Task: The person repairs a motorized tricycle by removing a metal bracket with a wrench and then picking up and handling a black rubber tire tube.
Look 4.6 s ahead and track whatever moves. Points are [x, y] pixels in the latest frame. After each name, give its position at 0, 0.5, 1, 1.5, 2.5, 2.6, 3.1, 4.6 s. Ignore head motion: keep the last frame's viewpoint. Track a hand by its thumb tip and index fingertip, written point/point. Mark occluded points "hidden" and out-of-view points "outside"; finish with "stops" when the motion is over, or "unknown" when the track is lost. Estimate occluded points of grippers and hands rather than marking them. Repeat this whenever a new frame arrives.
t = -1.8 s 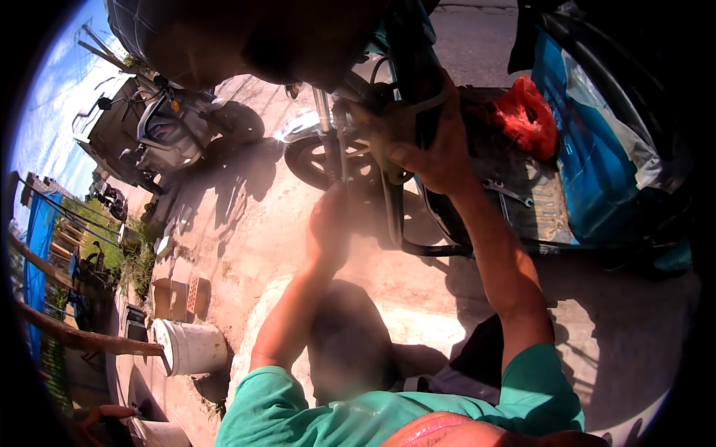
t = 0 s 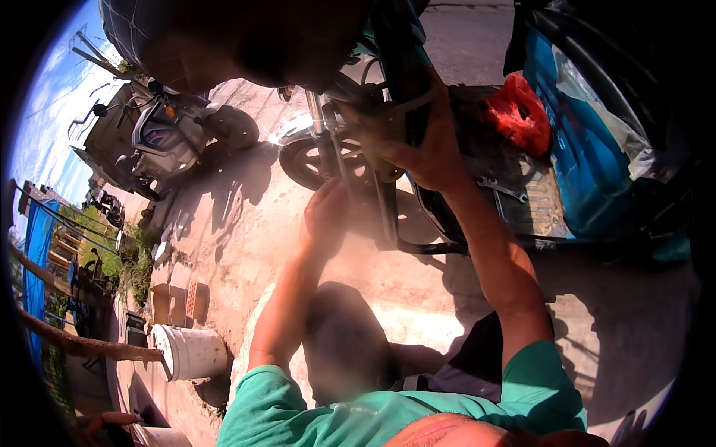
silver open-end wrench: [338, 154] [313, 137] [316, 100] [320, 114] [316, 118] [311, 128] [308, 123] [303, 119]
left hand: [342, 168]/[360, 171] [330, 145]/[342, 137] [333, 104]/[338, 100] [342, 112]/[343, 98] [336, 111]/[342, 104] [336, 109]/[340, 102] [332, 108]/[338, 105] [325, 102]/[337, 103]

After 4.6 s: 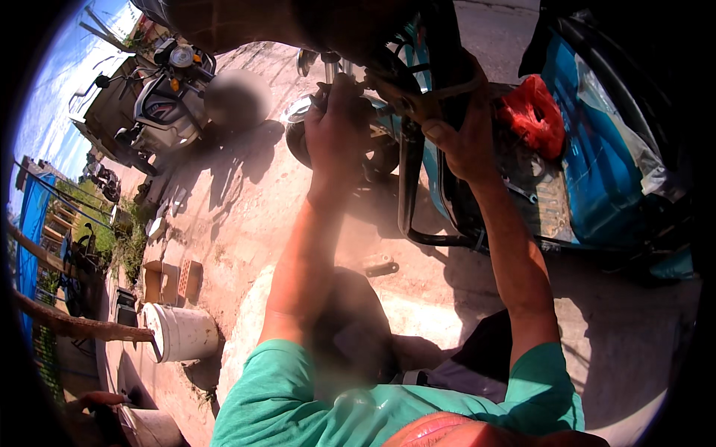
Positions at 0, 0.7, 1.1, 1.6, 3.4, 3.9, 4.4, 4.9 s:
silver open-end wrench: [321, 98] [325, 102] [323, 98] [327, 123] [339, 264] [329, 162] [347, 118] [374, 115]
left hand: [347, 83]/[359, 85] [368, 93]/[369, 87] [362, 90]/[364, 84] [381, 122]/[374, 102] [350, 262]/[355, 266] [325, 163]/[342, 161] [349, 131]/[353, 122] [376, 131]/[377, 124]
right hand: [418, 128]/[456, 52] [415, 130]/[459, 52] [417, 129]/[458, 50] [416, 130]/[452, 54] [394, 112]/[432, 34] [423, 126]/[452, 51] [418, 134]/[462, 53] [422, 131]/[464, 54]

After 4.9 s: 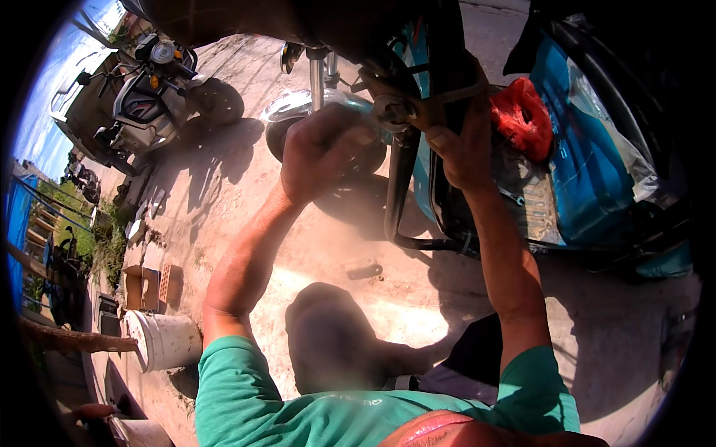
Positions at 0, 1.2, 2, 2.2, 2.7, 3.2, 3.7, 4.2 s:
silver open-end wrench: [364, 116] [443, 103] [336, 115] [357, 147] [397, 87] [318, 169] [284, 125] [318, 91]
left hand: [366, 134]/[367, 126] [510, 163]/[394, 61] [347, 126]/[354, 121] [365, 188]/[366, 158] [186, 130]/[330, 37] [290, 133]/[303, 138] [172, 149]/[166, 107] [241, 42]/[253, 39]
right hand: [416, 135]/[465, 54] [401, 136]/[452, 55] [406, 134]/[459, 54] [405, 134]/[457, 56] [400, 136]/[458, 54] [399, 133]/[454, 54] stops

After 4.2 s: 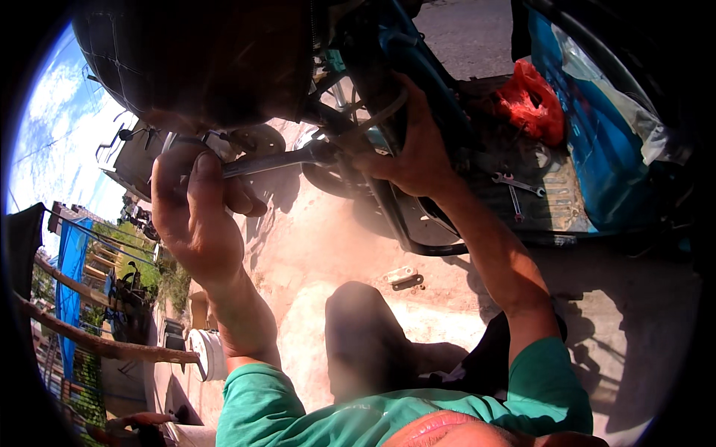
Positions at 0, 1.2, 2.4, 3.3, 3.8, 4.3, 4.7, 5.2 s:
silver open-end wrench: [255, 165] [276, 147] [328, 158] [321, 158] [293, 207] [351, 179] [275, 203] [313, 171]
left hand: [203, 157]/[211, 148] [217, 137]/[244, 124] [322, 156]/[343, 151] [307, 157]/[328, 151] [304, 283]/[283, 223] [365, 210]/[376, 201] [261, 278]/[262, 200] [301, 162]/[312, 151]

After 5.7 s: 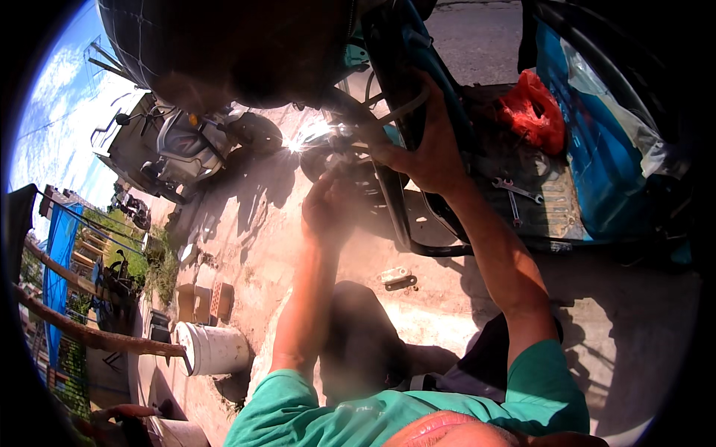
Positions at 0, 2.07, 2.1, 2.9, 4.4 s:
silver open-end wrench: [335, 168] [325, 174] [322, 173] [322, 161] [325, 166]
left hand: [319, 170]/[343, 159] [338, 140]/[345, 139] [340, 142]/[348, 141] [351, 146]/[348, 136] [348, 151]/[347, 141]

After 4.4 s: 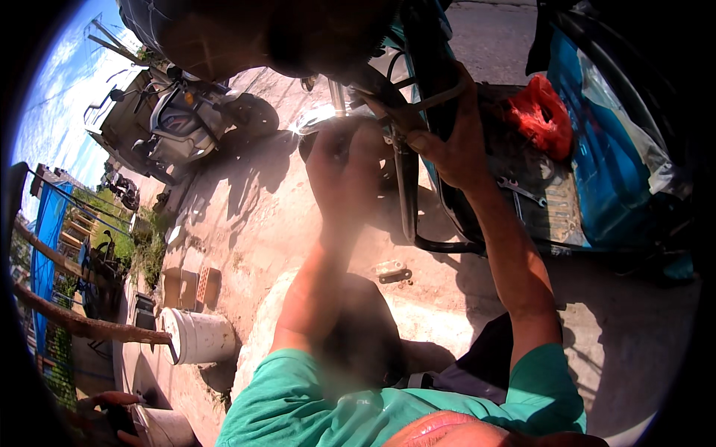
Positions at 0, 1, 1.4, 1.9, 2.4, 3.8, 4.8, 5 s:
silver open-end wrench: [340, 150] [339, 148] [337, 146] [339, 149] [338, 149] [346, 150] [325, 154] [353, 190]
left hand: [369, 135]/[366, 126] [372, 132]/[366, 121] [363, 129]/[364, 121] [370, 131]/[367, 125] [362, 131]/[366, 124] [382, 137]/[382, 119] [359, 152]/[349, 139] [381, 206]/[376, 200]

